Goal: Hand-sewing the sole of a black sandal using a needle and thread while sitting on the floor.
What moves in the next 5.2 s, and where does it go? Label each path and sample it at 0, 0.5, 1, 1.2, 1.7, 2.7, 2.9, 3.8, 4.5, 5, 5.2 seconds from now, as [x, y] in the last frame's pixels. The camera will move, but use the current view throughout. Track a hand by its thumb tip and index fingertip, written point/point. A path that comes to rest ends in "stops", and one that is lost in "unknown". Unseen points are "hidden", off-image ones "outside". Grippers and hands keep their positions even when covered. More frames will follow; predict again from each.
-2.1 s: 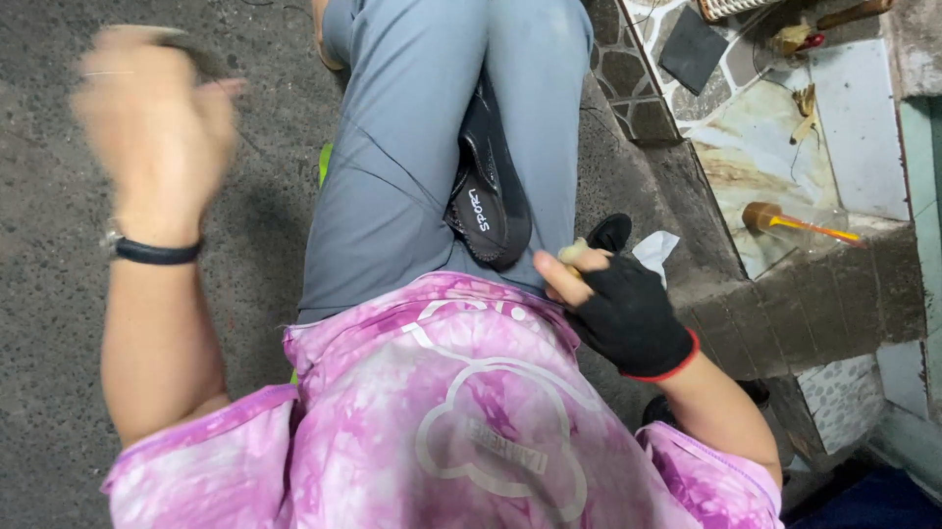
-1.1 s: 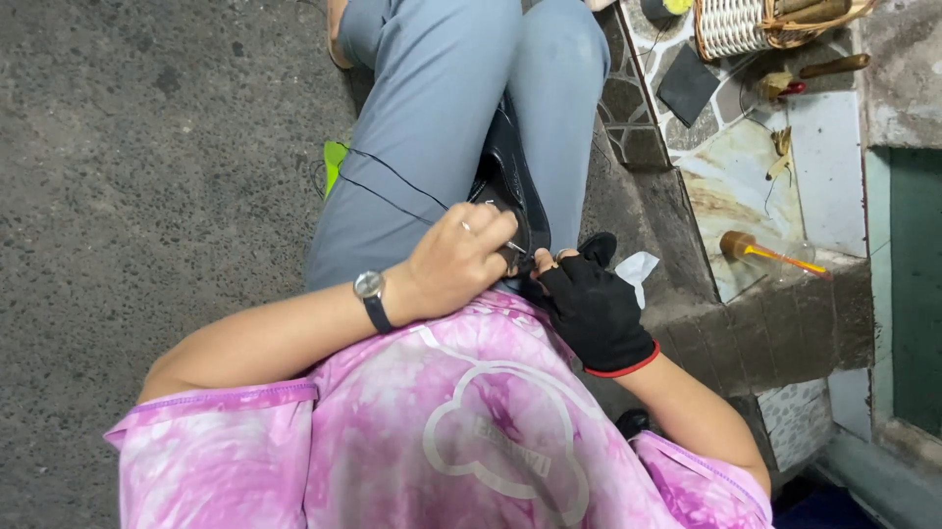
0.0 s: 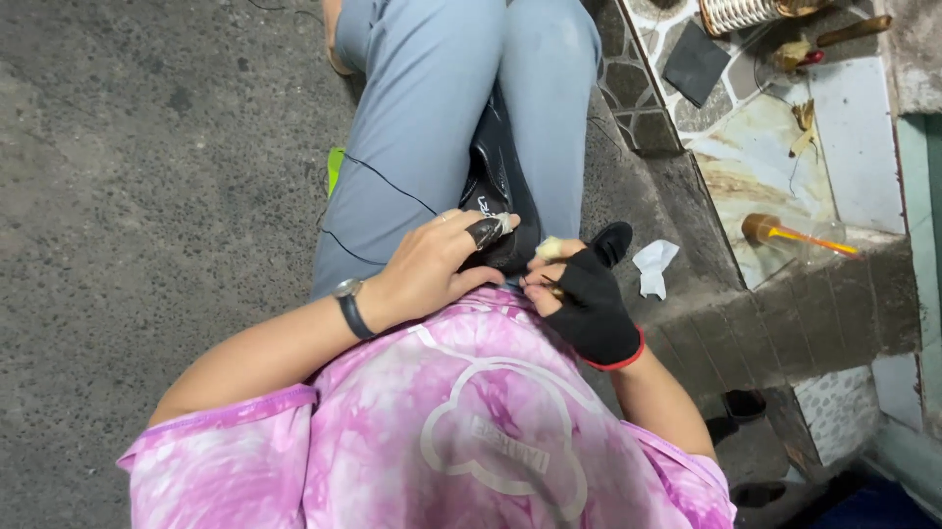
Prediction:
black leather sandal: [497, 176] [491, 187] [491, 174] [491, 186] [491, 186] [475, 150] [478, 146] [474, 158] [492, 154] [485, 148] [487, 144]
wooden-handled sewing awl: [548, 276] [699, 341] [556, 269] [554, 267] [547, 262] [522, 272] [524, 263] hidden [561, 264] stops
black sewing thread: [390, 182] [444, 220] [372, 199] [545, 175] [397, 191] [361, 186] [364, 183] [383, 179] [509, 260] [374, 225] [373, 221]
left hand: [508, 277]/[493, 247] [411, 188]/[379, 189] [495, 276]/[473, 280] [500, 206]/[488, 239] [229, 87]/[216, 86] [505, 264]/[484, 268] [501, 272]/[480, 271] [504, 256]/[489, 238] [486, 267]/[468, 252] [512, 258]/[478, 246] [518, 237]/[489, 238]
right hand: [528, 291]/[524, 277] [809, 310]/[806, 313] [542, 268]/[539, 248] [535, 263]/[513, 238] [548, 275]/[523, 242] [516, 280]/[520, 264] [518, 270]/[521, 250] [573, 302]/[550, 265] [540, 265]/[531, 257] [526, 265]/[531, 261] [531, 259]/[534, 260]

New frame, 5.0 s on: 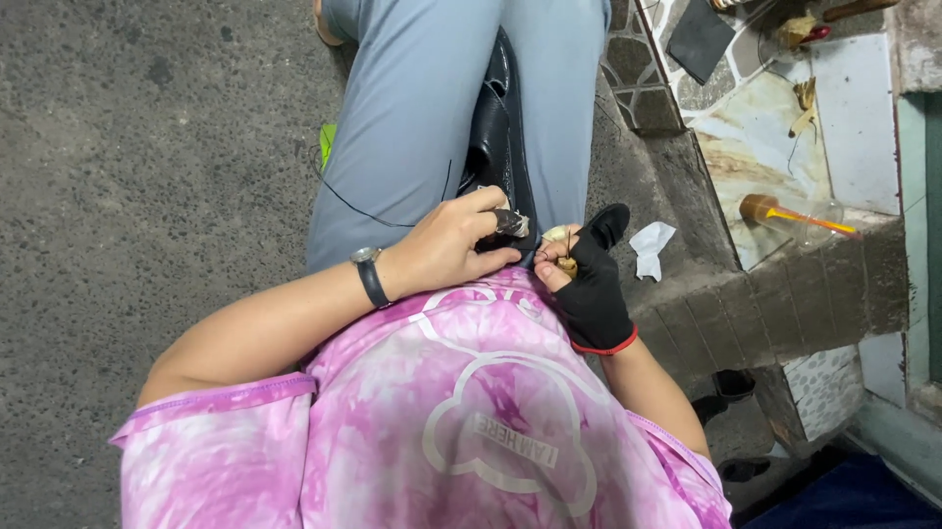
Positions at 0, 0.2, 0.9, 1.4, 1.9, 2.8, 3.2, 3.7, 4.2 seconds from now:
black leather sandal: [497, 140] [500, 136] [490, 130] [487, 131] [488, 136] [517, 136] stops
wooden-handled sewing awl: [565, 266] [567, 261] [553, 264] [547, 264] [563, 282] [547, 273] [527, 269] stops
black sewing thread: [375, 217] [374, 214] [365, 215] [362, 221] [367, 217] [390, 197] [540, 201] stops
left hand: [519, 259]/[484, 244] [527, 237]/[497, 236] [530, 262]/[524, 229] [524, 269]/[522, 228] [521, 275]/[511, 233] [518, 265]/[523, 228] [510, 270]/[516, 233] [506, 270]/[514, 233] [505, 267]/[518, 225]
right hand: [533, 264]/[539, 260] [538, 259]/[541, 259] [546, 274]/[557, 247] [551, 263]/[547, 245] [534, 290]/[549, 253] [554, 265]/[537, 259] [516, 274]/[522, 240] [517, 266]/[517, 240] [510, 275]/[516, 238]

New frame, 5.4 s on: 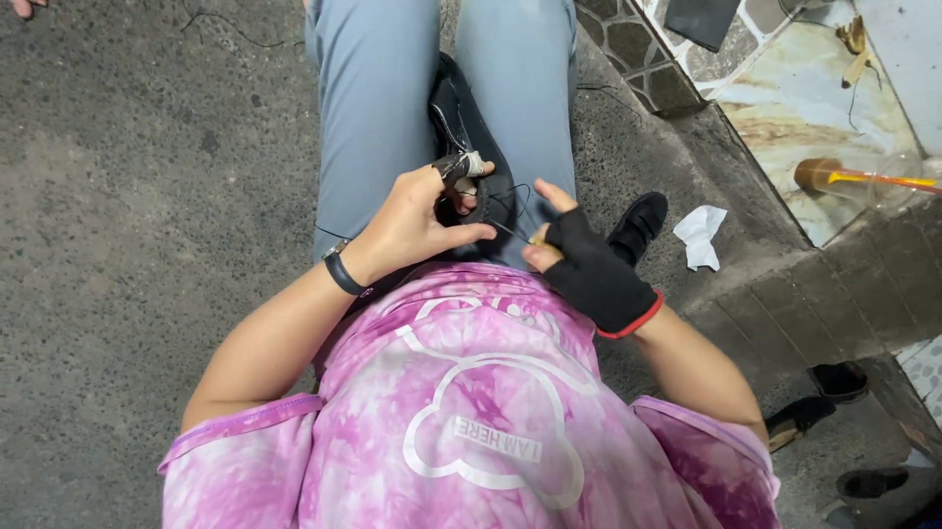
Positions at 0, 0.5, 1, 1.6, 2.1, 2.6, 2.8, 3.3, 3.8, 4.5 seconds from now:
wooden-handled sewing awl: [533, 240] [517, 231] [503, 232] [504, 233] [529, 243] [571, 256] [540, 251] [535, 262] outside [556, 243]
black sewing thread: [511, 195] [511, 195] [511, 195] [511, 195] [511, 195] [331, 243] [335, 252] [501, 256] [378, 202] [338, 244]
left hand: [494, 236]/[491, 167] [489, 248]/[482, 186] [487, 251]/[467, 210] [486, 256]/[472, 210] [486, 266]/[467, 232] [475, 272]/[456, 260] [476, 299]/[486, 251] [469, 297]/[458, 259] [259, 177]/[260, 134] [489, 262]/[458, 234]
right hand: [529, 257]/[540, 188] [514, 236]/[511, 191] [516, 226]/[506, 195] [513, 226]/[506, 198] [521, 253]/[513, 211] [533, 278]/[532, 268] [512, 263]/[508, 252] [503, 259]/[502, 248] outside [525, 239]/[514, 234]

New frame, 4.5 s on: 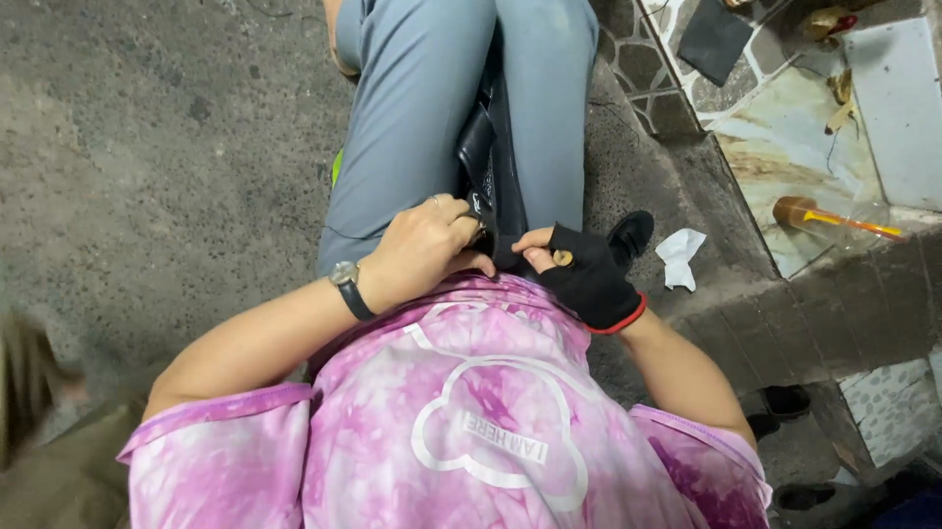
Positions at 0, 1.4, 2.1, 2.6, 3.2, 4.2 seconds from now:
black leather sandal: [490, 162] [484, 318] [484, 147] [478, 148] stops
wooden-handled sewing awl: [559, 259] [515, 368] [546, 261] [540, 258] [518, 260] hidden
black sewing thread: [346, 235] [377, 361] [370, 216] [370, 216] [361, 223] [365, 225]
left hand: [494, 270]/[467, 239] [275, 322]/[243, 316] [498, 266]/[461, 251] [497, 265]/[466, 253] [493, 266]/[470, 267] [497, 265]/[483, 251]
right hand: [529, 252]/[519, 245] [492, 372]/[506, 336] [542, 275]/[513, 245] [543, 277]/[510, 244] [521, 281]/[516, 252] [575, 306]/[567, 278]

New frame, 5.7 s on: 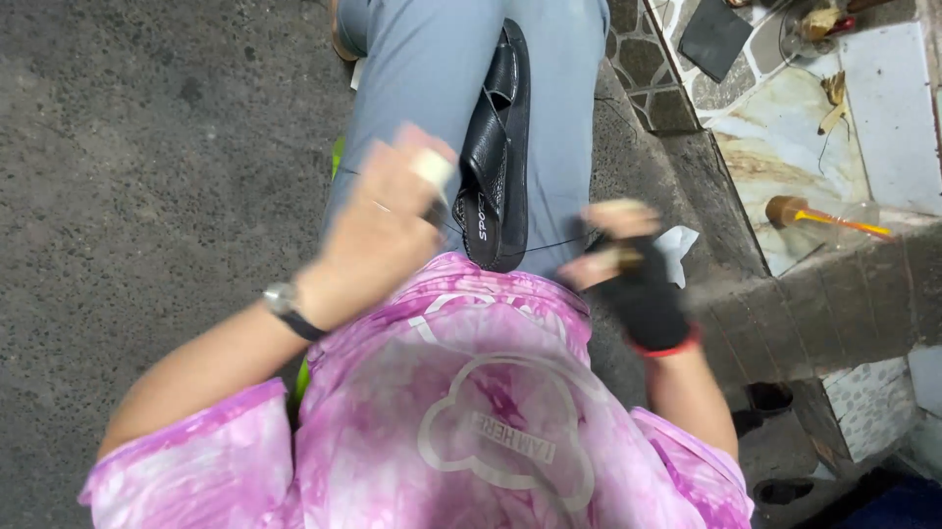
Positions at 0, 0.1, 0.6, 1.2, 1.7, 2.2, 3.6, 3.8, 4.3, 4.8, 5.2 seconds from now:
wooden-handled sewing awl: [624, 259] [553, 275] [547, 267] [540, 257] [526, 257] [518, 261] [537, 262] [515, 262] [531, 263] [550, 263] [556, 268]
black sewing thread: [548, 244] [556, 191] [555, 189] [358, 198] [358, 198] [359, 205] [362, 205] [362, 205] [365, 207] [366, 207] [372, 201]
left hand: [422, 209]/[431, 182] [460, 251]/[441, 246] [489, 249]/[487, 229] [461, 256]/[442, 243] [501, 268]/[468, 250] [503, 262]/[470, 253] [492, 280]/[453, 262] [493, 272]/[456, 258] [479, 265]/[493, 261] [506, 267]/[495, 247] [486, 277]/[471, 243]
right hand: [596, 264]/[607, 218] [525, 280]/[525, 240] [516, 265]/[501, 235] [549, 270]/[511, 238] [554, 282]/[517, 245] [533, 282]/[521, 253] [539, 279]/[503, 252] [525, 276]/[499, 247] [519, 273]/[509, 243] [568, 287]/[531, 247] [522, 275]/[522, 265]

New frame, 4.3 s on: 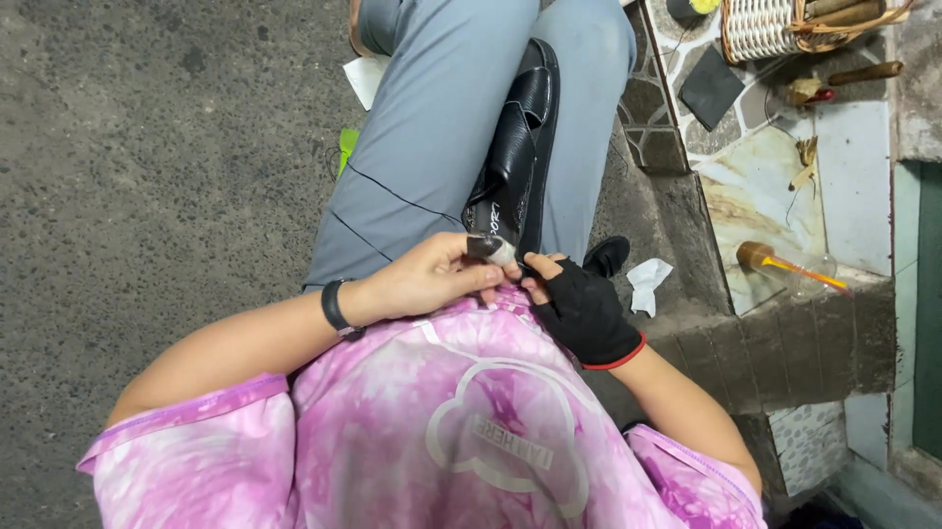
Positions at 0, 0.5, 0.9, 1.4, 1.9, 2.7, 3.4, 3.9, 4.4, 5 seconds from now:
black leather sandal: [517, 154] [522, 147] [527, 154] [536, 160] [536, 160] [535, 156] [515, 148] [518, 154] [523, 150] [515, 148]
wooden-handled sewing awl: [544, 273] [564, 275] [568, 281] [539, 281] [819, 280] [574, 278] [536, 262] [540, 266] [533, 269] [554, 271]
black sewing thread: [395, 195] [391, 195] [398, 190] [400, 201] [416, 198] [416, 226] [379, 202] [379, 202] [376, 220] [381, 222]
left hand: [499, 268]/[513, 266] [522, 274]/[514, 253] [505, 282]/[495, 246] [525, 301]/[542, 224] [350, 142]/[337, 119] [519, 299]/[516, 282] [507, 267]/[481, 236] [511, 275]/[476, 253] [515, 278]/[522, 275] [520, 276]/[512, 233]
right hand: [529, 281]/[524, 250] [578, 301]/[549, 258] [534, 283]/[535, 274] [511, 283]/[510, 276] [795, 256]/[803, 247] [534, 278]/[534, 239] [556, 281]/[522, 241] [547, 283]/[524, 252] [538, 282]/[531, 252] [555, 285]/[525, 252]

